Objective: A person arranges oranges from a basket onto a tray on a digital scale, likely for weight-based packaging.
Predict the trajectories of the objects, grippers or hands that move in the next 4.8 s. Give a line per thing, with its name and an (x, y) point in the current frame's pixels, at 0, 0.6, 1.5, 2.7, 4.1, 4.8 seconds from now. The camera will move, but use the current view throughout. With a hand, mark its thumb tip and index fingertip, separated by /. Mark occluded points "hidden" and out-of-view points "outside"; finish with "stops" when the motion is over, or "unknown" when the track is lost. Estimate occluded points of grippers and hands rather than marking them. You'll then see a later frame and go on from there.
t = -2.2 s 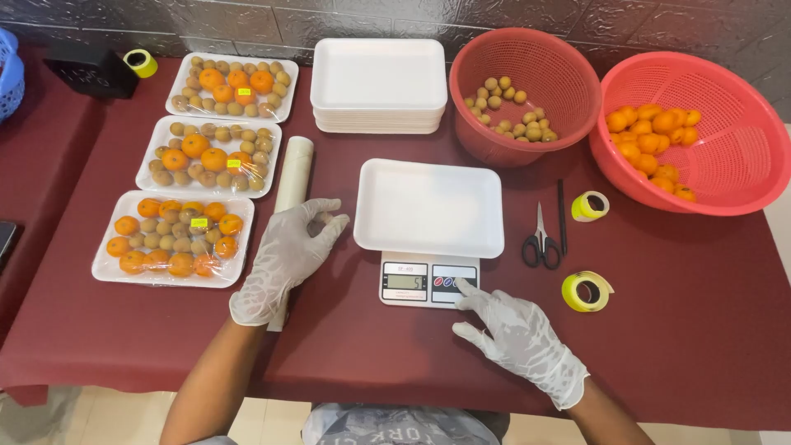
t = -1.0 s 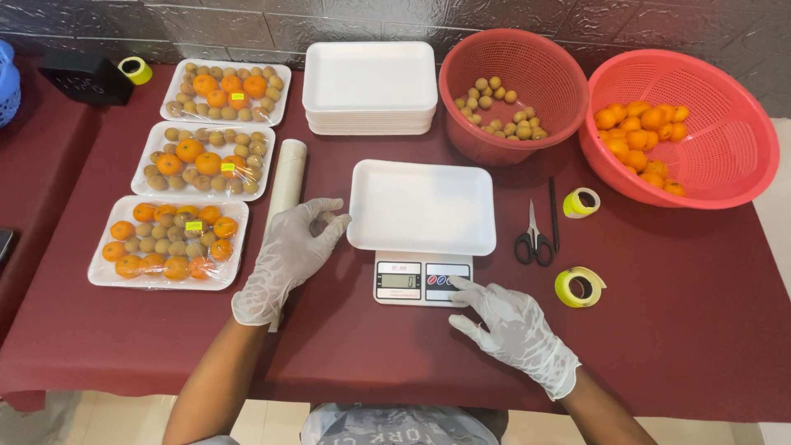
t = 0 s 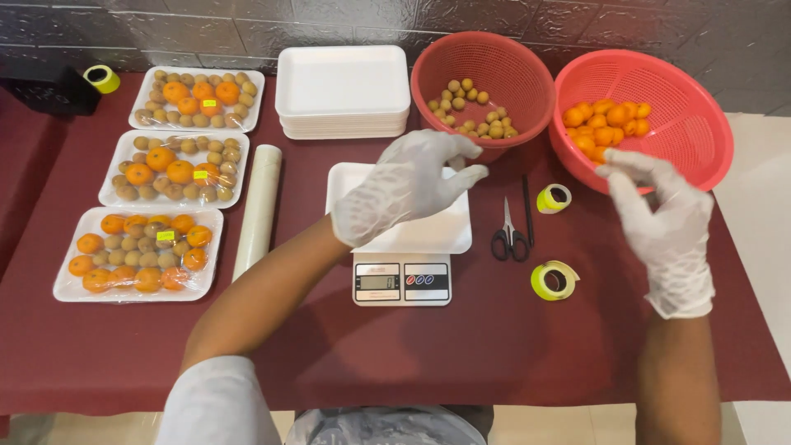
small orange: hidden hidden (598, 107) (370, 175) (399, 199) (403, 201)
left hand: (481, 171)/(478, 157) (577, 150)/(579, 149) (593, 106)/(601, 92) (371, 192)/(370, 152) (402, 219)/(408, 178) (403, 220)/(408, 181)
right hand: (614, 172)/(613, 156) (605, 142)/(594, 133) (613, 112)/(599, 97) (379, 187)/(373, 159) (417, 207)/(404, 187) (419, 208)/(407, 186)

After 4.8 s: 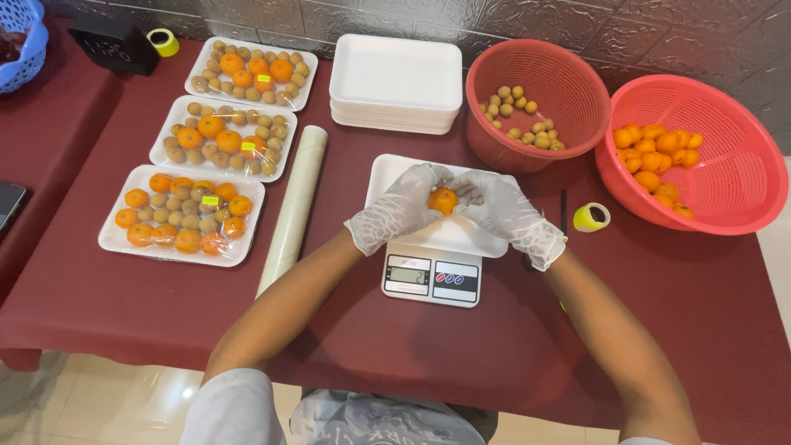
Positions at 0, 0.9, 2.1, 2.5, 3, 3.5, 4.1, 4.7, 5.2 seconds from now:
round tan longan: hidden hidden hidden hidden hidden hidden hidden (539, 84) (493, 142)
left hand: (440, 219)/(451, 181) (442, 204)/(450, 178) (454, 193)/(460, 181) (504, 91)/(505, 97) (524, 110)/(519, 108) (515, 114)/(518, 114) (521, 107)/(520, 110) (497, 121)/(490, 127) (450, 217)/(449, 180)
right hand: (458, 210)/(449, 185) (472, 208)/(464, 181) (481, 202)/(475, 170) (563, 106)/(560, 80) (530, 119)/(525, 114) (519, 108)/(517, 103) (516, 100)/(515, 95) (538, 92)/(540, 73) (496, 144)/(497, 125)

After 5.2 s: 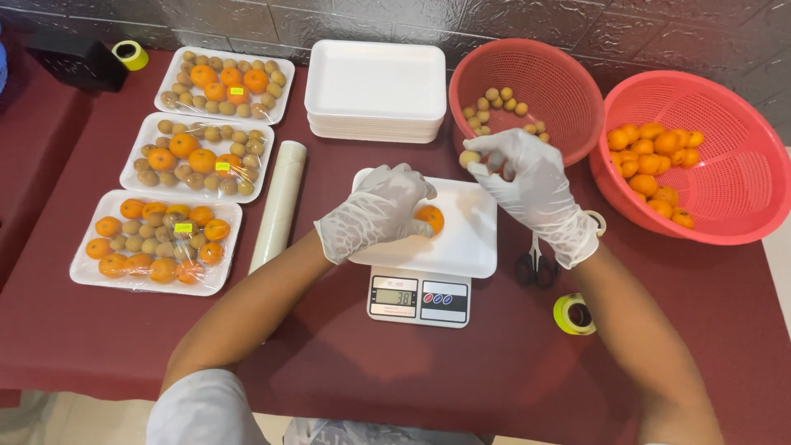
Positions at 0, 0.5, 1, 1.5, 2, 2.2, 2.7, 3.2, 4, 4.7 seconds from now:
round tan longan: (470, 159) (446, 183) (435, 195) (428, 200) stops
left hand: (429, 238)/(428, 197) (425, 242)/(428, 206) (423, 246)/(426, 210) (404, 204)/(410, 199) (403, 203)/(409, 198) (405, 203)/(412, 198) (404, 204)/(408, 200) (406, 204)/(410, 200) (422, 187)/(424, 186) (499, 116)/(496, 115)
right hand: (474, 162)/(473, 142) (448, 188)/(445, 168) (438, 200)/(432, 180) (428, 202)/(425, 187) (434, 203)/(427, 191) (432, 201)/(425, 188) (432, 203)/(426, 187) (440, 202)/(423, 188) (446, 183)/(434, 171) (535, 105)/(528, 93)

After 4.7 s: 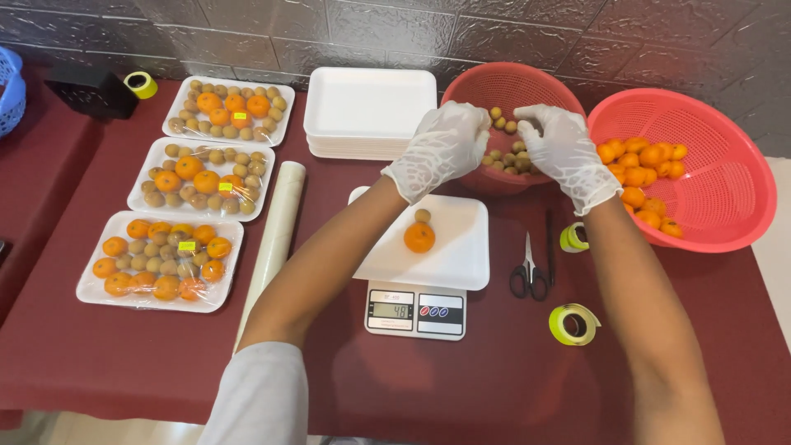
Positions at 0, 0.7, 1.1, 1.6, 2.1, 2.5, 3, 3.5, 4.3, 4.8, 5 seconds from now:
round tan longan: hidden hidden hidden (506, 124) (459, 205) (443, 223) (437, 224) stops
left hand: (486, 135)/(484, 135) (503, 137)/(501, 135) (507, 141)/(505, 141) (494, 128)/(498, 124) (425, 198)/(430, 192) (409, 220)/(425, 208) (409, 222)/(427, 211) (414, 222)/(429, 209) (399, 201)/(412, 189) (402, 199)/(412, 185) (404, 198)/(414, 183)
right hand: (521, 124)/(515, 113) (520, 158)/(511, 149) (515, 152)/(513, 149) (503, 134)/(500, 115) (457, 211)/(451, 188) (448, 235)/(435, 213) (444, 233)/(435, 208) (445, 235)/(436, 207) (453, 232)/(444, 201) stops

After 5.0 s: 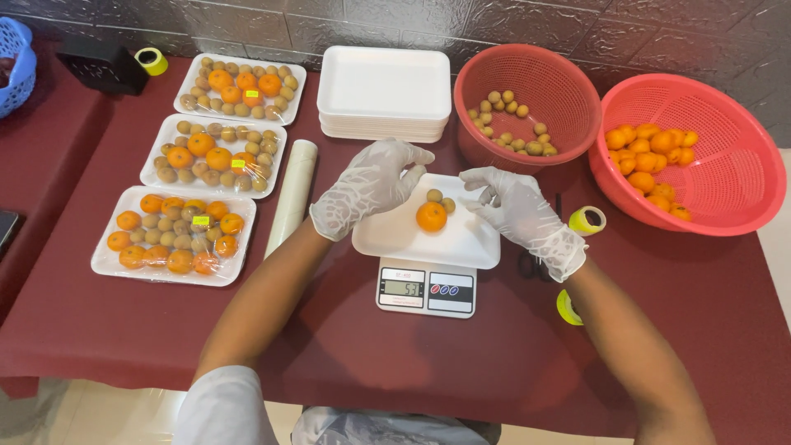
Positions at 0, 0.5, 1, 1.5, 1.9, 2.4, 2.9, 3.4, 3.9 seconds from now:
round tan longan: hidden hidden hidden hidden hidden hidden (468, 209) (456, 220) (454, 221)
left hand: (417, 175)/(427, 161) (490, 106)/(501, 104) (517, 126)/(514, 120) (527, 108)/(515, 111) (515, 130)/(513, 120) (491, 145)/(508, 135) (462, 164)/(454, 185) (466, 176)/(450, 200) (466, 182)/(452, 205)
right hand: (467, 205)/(461, 178) (543, 101)/(542, 78) (512, 128)/(508, 120) (507, 131)/(515, 126) (520, 125)/(521, 117) (500, 146)/(496, 127) (468, 220)/(470, 198) (458, 230)/(458, 213) (455, 226)/(460, 212)

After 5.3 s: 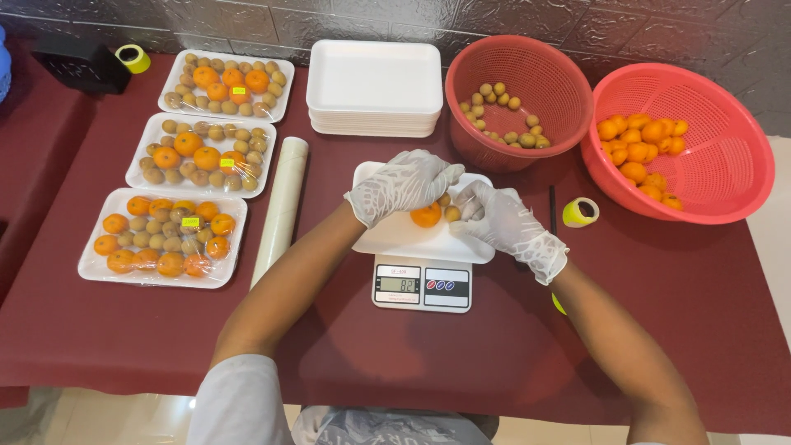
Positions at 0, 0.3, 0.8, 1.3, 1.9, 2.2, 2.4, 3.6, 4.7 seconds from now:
left hand: (462, 174)/(445, 195) (460, 174)/(446, 193) (459, 173)/(451, 191) (453, 171)/(443, 190) (444, 166)/(433, 184) stops
right hand: (456, 231)/(460, 205) (456, 227)/(457, 204) (454, 233)/(456, 206) (444, 201)/(443, 186) (449, 200)/(443, 189) (446, 199)/(438, 189) (448, 202)/(443, 191) (444, 198)/(438, 188) (445, 208)/(435, 188)

